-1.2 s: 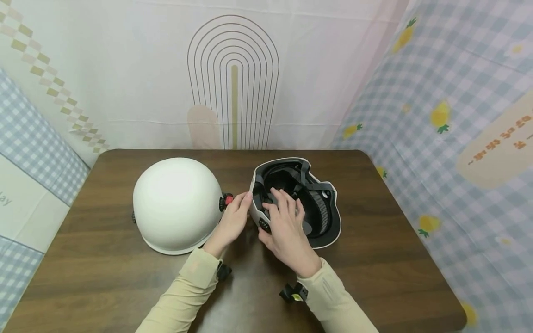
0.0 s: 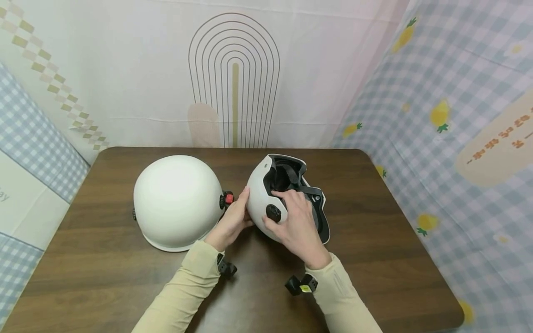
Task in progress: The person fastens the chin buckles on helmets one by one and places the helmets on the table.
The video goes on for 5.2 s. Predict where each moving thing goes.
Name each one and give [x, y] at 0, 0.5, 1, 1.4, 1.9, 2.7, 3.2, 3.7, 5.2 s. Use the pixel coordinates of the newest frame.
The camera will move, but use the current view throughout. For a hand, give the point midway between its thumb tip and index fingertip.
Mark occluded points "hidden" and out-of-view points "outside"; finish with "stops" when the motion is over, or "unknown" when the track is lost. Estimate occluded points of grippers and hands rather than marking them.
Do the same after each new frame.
white helmet with black lining: [288, 200] [284, 199] [285, 198] [285, 198] [289, 194] [295, 193] [299, 191] [299, 189] [297, 197]
left hand: [255, 189] [254, 186] [259, 182] [260, 182] [264, 177] [277, 179] [284, 177] [279, 178] [285, 179]
right hand: [270, 205] [276, 196] [284, 185] [284, 185] [295, 178] [316, 169] [323, 166] [330, 164] [335, 179]

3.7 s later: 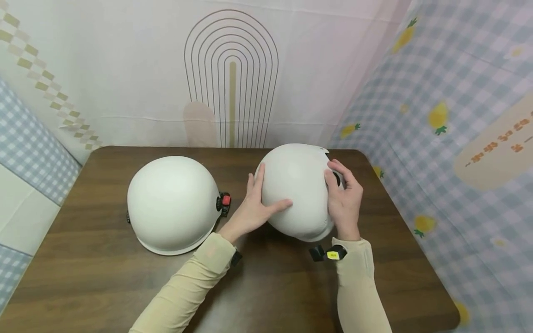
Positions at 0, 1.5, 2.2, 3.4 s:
white helmet with black lining: [298, 191] [296, 199] [294, 203] [293, 206]
left hand: [278, 181] [283, 181] [288, 187] [291, 192]
right hand: [330, 166] [334, 181] [332, 189] [322, 182]

